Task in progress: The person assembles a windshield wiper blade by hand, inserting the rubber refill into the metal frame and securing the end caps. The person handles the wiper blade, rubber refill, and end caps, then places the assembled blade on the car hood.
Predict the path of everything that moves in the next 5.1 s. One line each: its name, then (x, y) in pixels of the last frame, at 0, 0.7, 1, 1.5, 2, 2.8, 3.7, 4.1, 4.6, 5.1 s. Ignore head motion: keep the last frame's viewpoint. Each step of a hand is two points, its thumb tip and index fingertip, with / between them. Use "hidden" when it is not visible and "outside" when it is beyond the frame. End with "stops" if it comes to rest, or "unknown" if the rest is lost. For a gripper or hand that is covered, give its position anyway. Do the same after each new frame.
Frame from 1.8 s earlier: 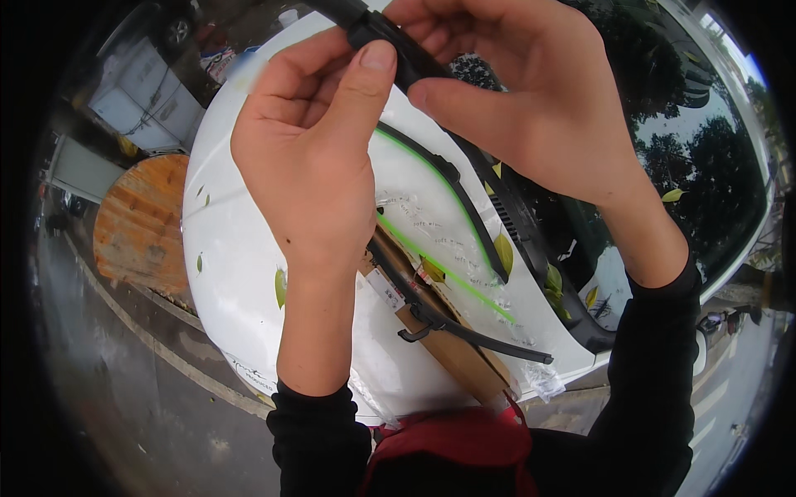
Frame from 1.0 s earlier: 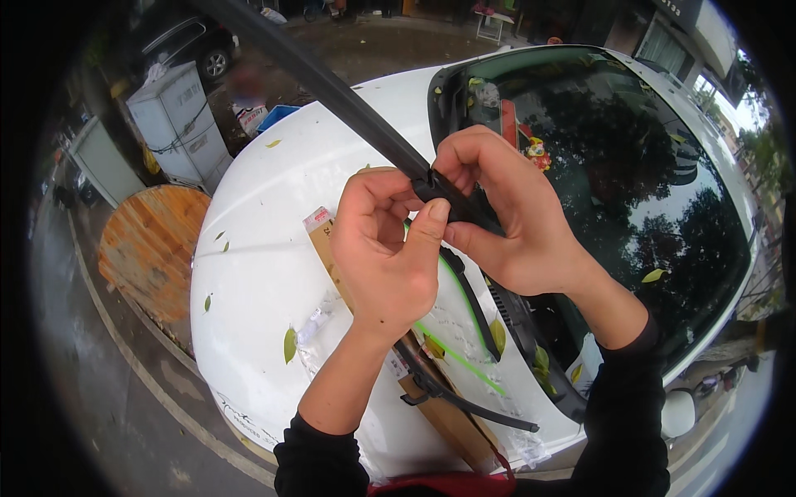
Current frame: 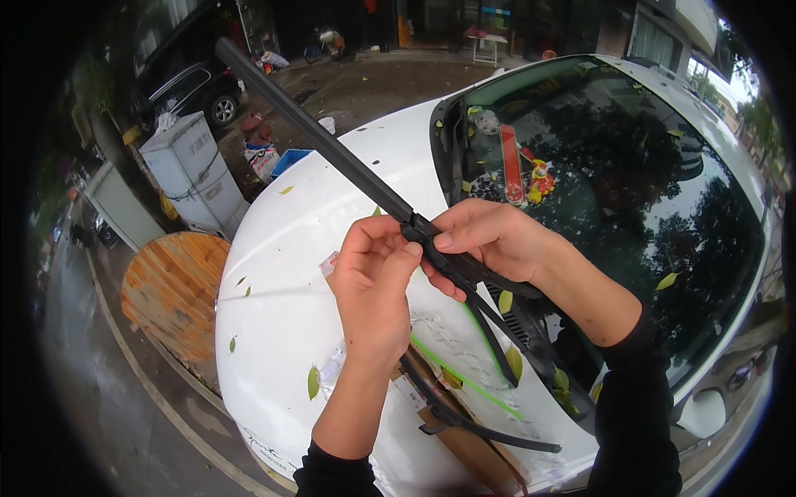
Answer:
left hand: (413, 246)/(405, 223) (412, 244)/(411, 224) (410, 245)/(403, 224) (415, 247)/(397, 226) (401, 242)/(388, 210) (396, 180)/(379, 220) (298, 145)/(310, 173) (413, 242)/(408, 207) (419, 235)/(402, 203) (414, 239)/(392, 201)
right hand: (441, 235)/(430, 265) (438, 239)/(428, 265) (437, 244)/(427, 269) (436, 253)/(430, 275) (437, 251)/(429, 269) (443, 244)/(439, 267) (444, 255)/(432, 268) (449, 233)/(426, 257) (457, 226)/(423, 247) (495, 308)/(485, 326)

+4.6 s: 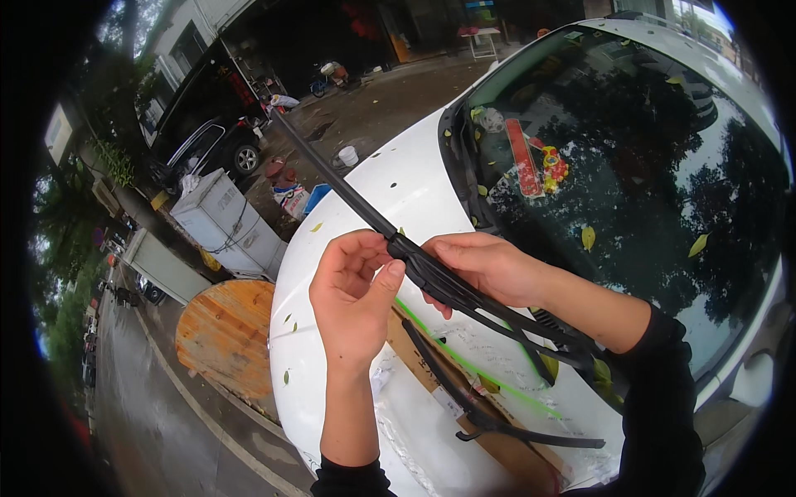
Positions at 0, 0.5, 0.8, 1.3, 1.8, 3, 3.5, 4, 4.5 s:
black wiper blade: (414, 258) (408, 262) (406, 265) (404, 262) (404, 262) (445, 251) (481, 239) (472, 240) (471, 241)
left hand: (401, 262)/(381, 237) (397, 266)/(372, 237) (390, 264)/(365, 235) (404, 267)/(377, 247) (422, 268)/(390, 242) (439, 270)/(450, 229) (505, 309)/(519, 267) (503, 307)/(500, 260) (503, 304)/(505, 265)
right hand: (439, 246)/(413, 270) (498, 315)/(494, 333) (495, 326)/(490, 332) (502, 304)/(490, 293) (498, 302)/(487, 269) (462, 270)/(454, 249) (455, 236)/(447, 216) (446, 238)/(440, 220) (442, 243)/(435, 228)

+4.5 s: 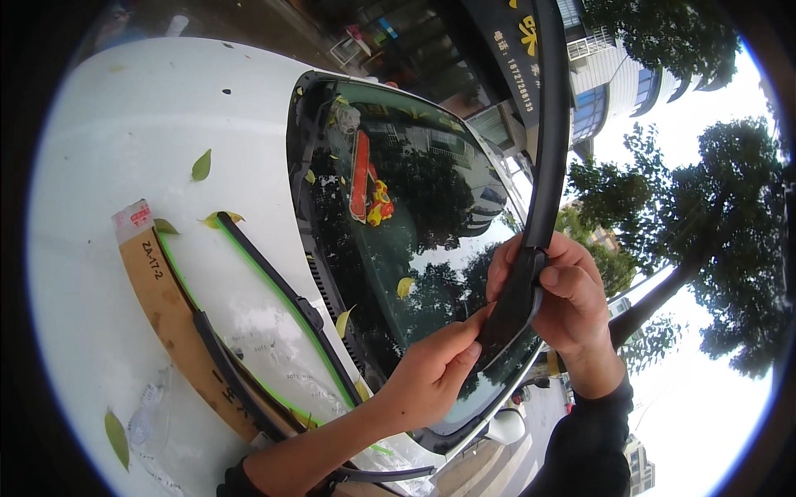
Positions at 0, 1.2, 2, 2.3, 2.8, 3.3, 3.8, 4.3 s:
black wiper blade: (522, 283) (468, 266) (466, 264) (461, 263) (490, 267) (484, 266) (499, 264) (507, 278)
left hand: (477, 347)/(493, 310) (482, 341)/(474, 310) (466, 324)/(443, 292) (469, 325)/(447, 290) (484, 290)/(472, 230) (487, 250)/(476, 219) (470, 274)/(506, 235) (485, 283)/(518, 260)
right hand: (544, 281)/(511, 252) (466, 363)/(493, 308) (480, 333)/(489, 310) (466, 327)/(481, 310) (494, 340)/(491, 303) (498, 272)/(468, 278) (499, 266)/(482, 276) (500, 286)/(485, 278)

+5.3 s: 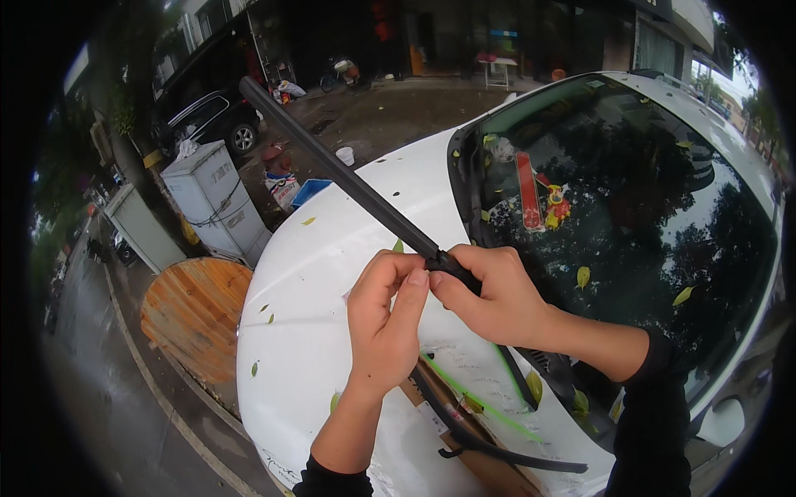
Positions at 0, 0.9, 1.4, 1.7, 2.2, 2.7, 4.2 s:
black wiper blade: (450, 268) (442, 277) (443, 281) (443, 280) (442, 280) (442, 282) (448, 292)
left hand: (417, 269)/(423, 274) (432, 256)/(425, 295) (426, 258)/(424, 300) (428, 258)/(426, 299) (428, 260)/(426, 302) (429, 263)/(425, 304) (431, 298)/(433, 288)
right hand: (436, 282)/(452, 286) (438, 294)/(450, 288) (444, 303)/(461, 297) (442, 299)/(460, 296) (442, 301)/(459, 295) (440, 302)/(456, 295) (451, 319)/(447, 272)

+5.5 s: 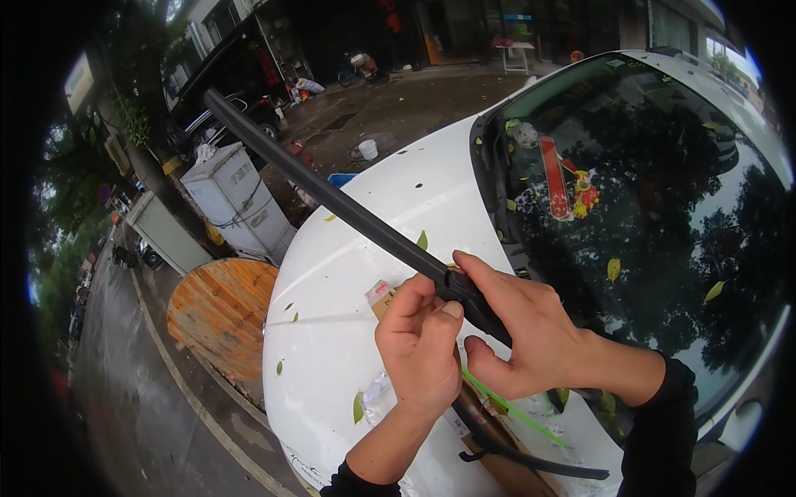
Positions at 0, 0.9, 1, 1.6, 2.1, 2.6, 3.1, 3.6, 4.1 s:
black wiper blade: (463, 293) (462, 292) (462, 293) (468, 292) (467, 292) (472, 287) (479, 283) stops
left hand: (452, 307)/(449, 269) (450, 305)/(448, 269) (449, 305)/(447, 269) (427, 313)/(445, 270) (429, 307)/(447, 269) (444, 295)/(455, 264) (458, 297)/(465, 264) (477, 301)/(468, 259) (466, 290)/(463, 269)
right hand: (475, 342)/(468, 253) (477, 340)/(471, 254) (476, 339)/(470, 254) (480, 340)/(474, 253) (521, 296)/(520, 317) (527, 309)/(528, 341) (534, 314)/(524, 348) (532, 286)/(538, 322) (530, 286)/(531, 313)

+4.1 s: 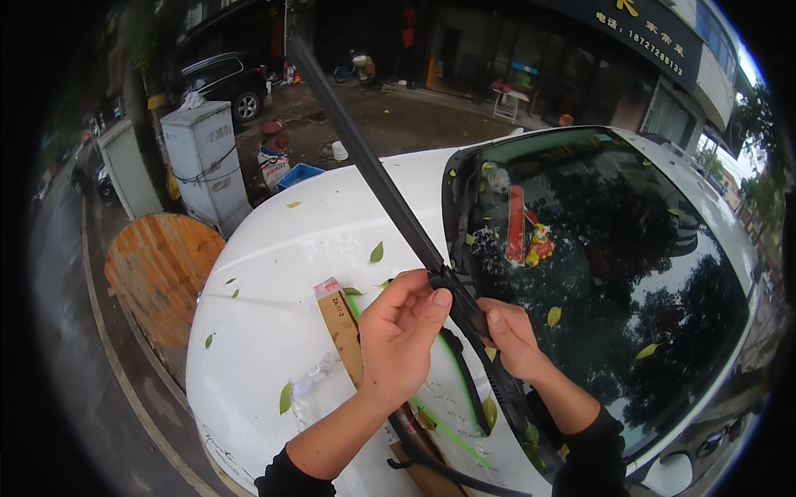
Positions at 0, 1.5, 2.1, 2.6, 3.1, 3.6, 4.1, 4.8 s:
left hand: (444, 295)/(443, 277) (448, 295)/(460, 262) (439, 286)/(472, 289) (440, 285)/(471, 289) (439, 291)/(478, 284) (448, 304)/(483, 293) (448, 301)/(483, 298) (467, 318)/(462, 308)
right hand: (492, 307)/(484, 333) (497, 298)/(482, 310) (362, 138)/(350, 181) (408, 132)/(409, 169) (410, 133)/(410, 170) (386, 132)/(391, 177) (403, 133)/(403, 174) (477, 306)/(469, 339)

